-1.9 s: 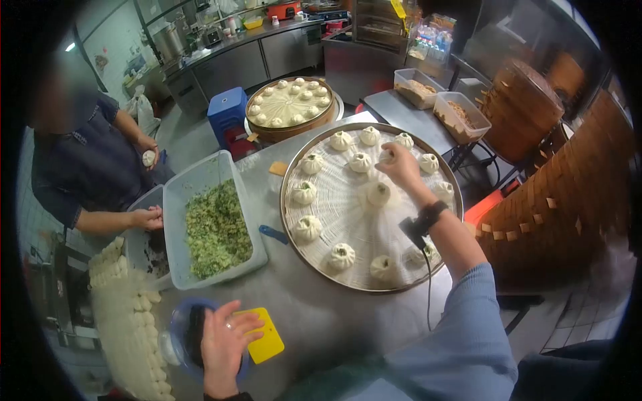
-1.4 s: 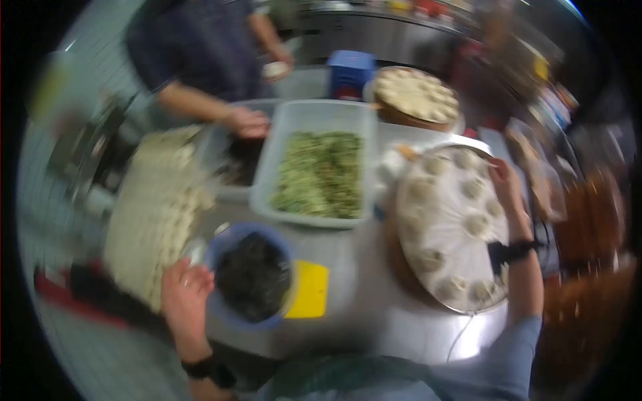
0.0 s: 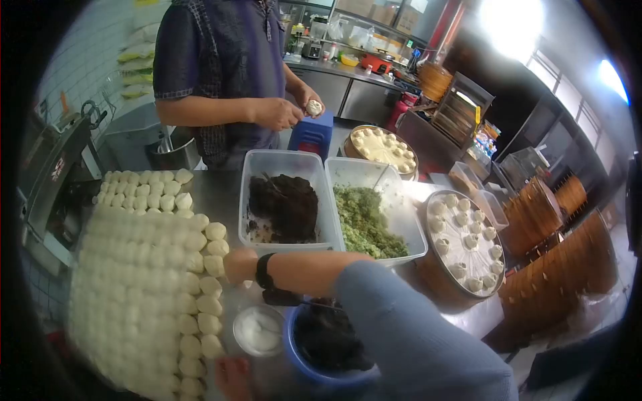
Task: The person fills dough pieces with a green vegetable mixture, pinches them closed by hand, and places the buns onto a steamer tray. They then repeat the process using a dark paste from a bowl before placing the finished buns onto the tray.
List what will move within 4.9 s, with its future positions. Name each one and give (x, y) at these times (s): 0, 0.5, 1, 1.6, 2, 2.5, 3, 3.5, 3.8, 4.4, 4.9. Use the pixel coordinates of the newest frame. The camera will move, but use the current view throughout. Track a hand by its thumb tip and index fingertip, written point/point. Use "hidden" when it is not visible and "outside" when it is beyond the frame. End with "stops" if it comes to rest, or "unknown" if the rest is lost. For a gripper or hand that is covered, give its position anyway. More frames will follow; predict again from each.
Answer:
white dough piece: (229, 269) outside (282, 400) (286, 399) (285, 400) outside outside (329, 388) (324, 368) (337, 352) (359, 358)
metal filling spoon: (323, 305) (336, 326) (353, 352) (373, 336) (355, 323) (356, 294) (332, 293) (341, 307) (357, 316) (352, 331) (352, 309)
left hand: (217, 361)/(222, 356) outside/(255, 391) (279, 383)/(256, 378) (270, 381)/(251, 371) (280, 387)/(261, 376) (265, 397)/(245, 389) outside/(275, 400) (308, 383)/(308, 372) (295, 369)/(296, 350) (348, 350)/(329, 341) (358, 359)/(353, 340)
right hand: (242, 283)/(241, 276) outside/(280, 393) (390, 377)/(371, 365) (418, 349)/(406, 343) (402, 347)/(397, 335) (384, 303)/(387, 301) (362, 300)/(366, 297) (358, 309)/(356, 311) (392, 319)/(383, 323) (410, 340)/(408, 338) (395, 320)/(391, 309)

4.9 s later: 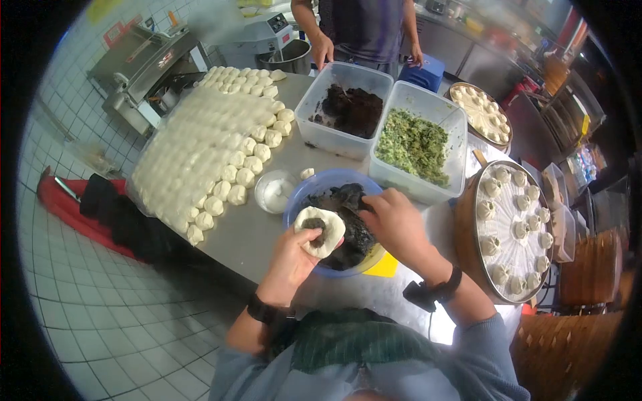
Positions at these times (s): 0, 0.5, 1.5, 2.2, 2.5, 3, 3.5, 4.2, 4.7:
white dough piece: (319, 231) (360, 252) (403, 270) (397, 262) (401, 248) (399, 243) (401, 243) (397, 246) (393, 247)
left hand: (316, 228)/(325, 213) (361, 242)/(364, 229) (398, 257)/(404, 249) (394, 261)/(405, 247) (401, 244)/(406, 229) (394, 239)/(402, 222) (397, 239)/(402, 221) (392, 243)/(400, 224) (382, 212)/(401, 233)
right hand: (367, 210)/(372, 201) (377, 247)/(378, 238) (420, 262)/(421, 251) (414, 254)/(417, 245) (420, 246)/(421, 238) (419, 244)/(422, 233) (418, 246)/(421, 236) (412, 241)/(414, 228) (411, 240)/(414, 230)

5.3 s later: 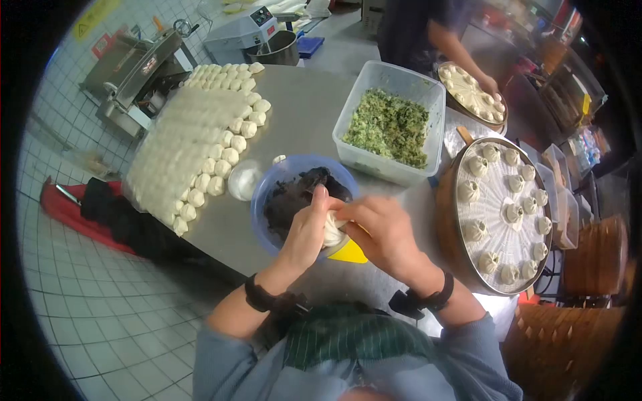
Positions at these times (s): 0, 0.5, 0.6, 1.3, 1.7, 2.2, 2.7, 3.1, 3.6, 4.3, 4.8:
white dough piece: (333, 230) (318, 243) (311, 253) (250, 229) (248, 219) (255, 216) (277, 236) (261, 246) (276, 238) (383, 238) (536, 229)
left hand: (314, 186)/(349, 213) (300, 206)/(333, 230) (294, 212)/(329, 241) (232, 197)/(264, 225) (235, 189)/(261, 215) (250, 182)/(277, 208) (261, 197)/(291, 229) (241, 215)/(271, 238) (270, 199)/(295, 233) (371, 188)/(399, 209) (285, 186)/(295, 181)
right hand: (349, 227)/(346, 213) (335, 242)/(329, 231) (328, 255)/(317, 248) (288, 193)/(291, 189) (286, 191)/(288, 189) (261, 214)/(256, 204) (286, 222)/(285, 213) (299, 217)/(299, 215) (287, 240)/(283, 231) (391, 258)/(402, 214) (530, 229)/(538, 222)

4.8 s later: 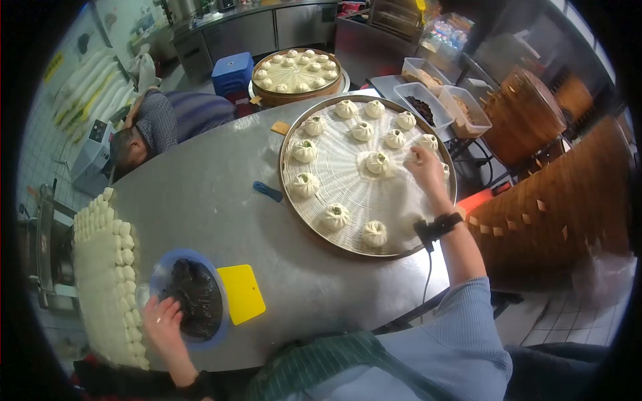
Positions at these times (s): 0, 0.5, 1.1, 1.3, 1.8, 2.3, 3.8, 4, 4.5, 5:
white dough piece: (138, 317) (138, 317) (138, 317) (138, 317) (138, 317) (138, 316) (180, 313) (187, 309) (184, 316) (199, 315)
blue bowl of dark paste: (189, 299) (195, 298) (199, 245) (203, 232) stops
yellow plastic dough scraper: (241, 294) (241, 294) (245, 285) (259, 275) (268, 271) stops
small metal bowl of white powder: (143, 299) (143, 299) (143, 299) (143, 299) (143, 299) (138, 286) stops
left hand: (145, 308)/(154, 295) (173, 342)/(183, 339) (180, 279)/(188, 282) (172, 280)/(185, 279) (138, 325)/(145, 328) (134, 316)/(137, 322) (180, 312)/(187, 313) (181, 311)/(186, 314) (164, 309)/(170, 310) (186, 310)/(194, 300)
right hand: (407, 164)/(413, 150) (371, 160)/(372, 146) (261, 309)/(248, 291) (272, 300)/(266, 284) (159, 308)/(156, 295) (151, 282)/(156, 277) (188, 323)/(172, 309) (208, 330)/(190, 321) (181, 311)/(183, 306) (188, 245)/(173, 230)

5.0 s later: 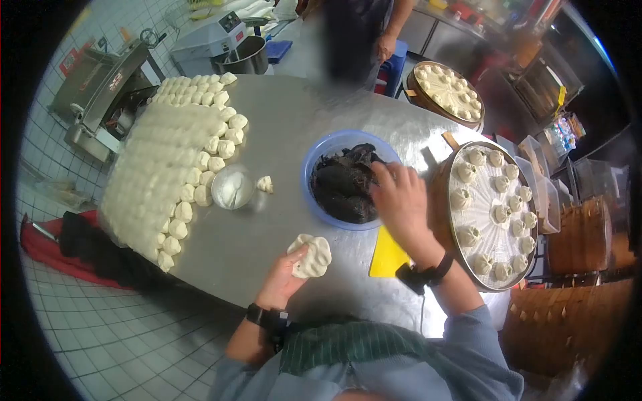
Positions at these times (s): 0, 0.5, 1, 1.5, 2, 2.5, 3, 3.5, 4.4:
white dough piece: (310, 256) (327, 229) (326, 228) (325, 181) (310, 200) (318, 215) (336, 243) (337, 263) (338, 269)
metal filling spoon: (373, 174) (381, 153) (373, 161) (359, 191) (390, 161) (355, 156) (384, 159) stops
left hand: (303, 244)/(313, 238) (323, 219)/(328, 212) (322, 217)/(327, 212) (343, 187)/(335, 170) (315, 198)/(315, 183) (311, 204)/(322, 195) (339, 234)/(344, 226) (340, 258)/(347, 245) (340, 266)/(352, 251)
right hand: (378, 189)/(378, 167) (387, 149)/(389, 150) (379, 161)/(380, 162) (379, 194)/(375, 197) (408, 168)/(409, 174) (360, 165)/(367, 156) (351, 241)/(352, 234) (348, 251)/(350, 241) (355, 258)/(358, 247)

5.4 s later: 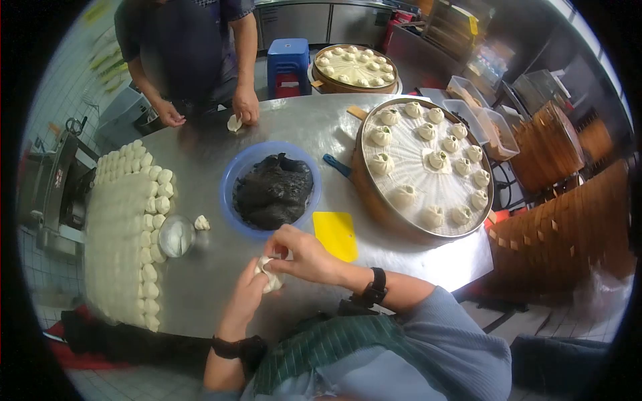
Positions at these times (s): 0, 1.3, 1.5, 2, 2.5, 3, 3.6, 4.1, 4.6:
white dough piece: (268, 275) (263, 264) (259, 258) (258, 261) (253, 266) (252, 263) (249, 267) (261, 261) (257, 256)
left hand: (266, 273)/(275, 260) (263, 261)/(270, 243) (257, 256)/(262, 238) (229, 236)/(265, 239) (223, 230)/(268, 246) (228, 232)/(265, 242) (222, 234)/(259, 252) (239, 233)/(270, 251) (229, 228)/(267, 245)
right hand: (270, 264)/(271, 255) (268, 257)/(266, 248) (267, 248)/(267, 240) (271, 255)/(266, 245) (265, 260)/(258, 249) (263, 259)/(258, 247) (263, 265)/(256, 256) (271, 265)/(263, 252) (295, 185)/(296, 181)

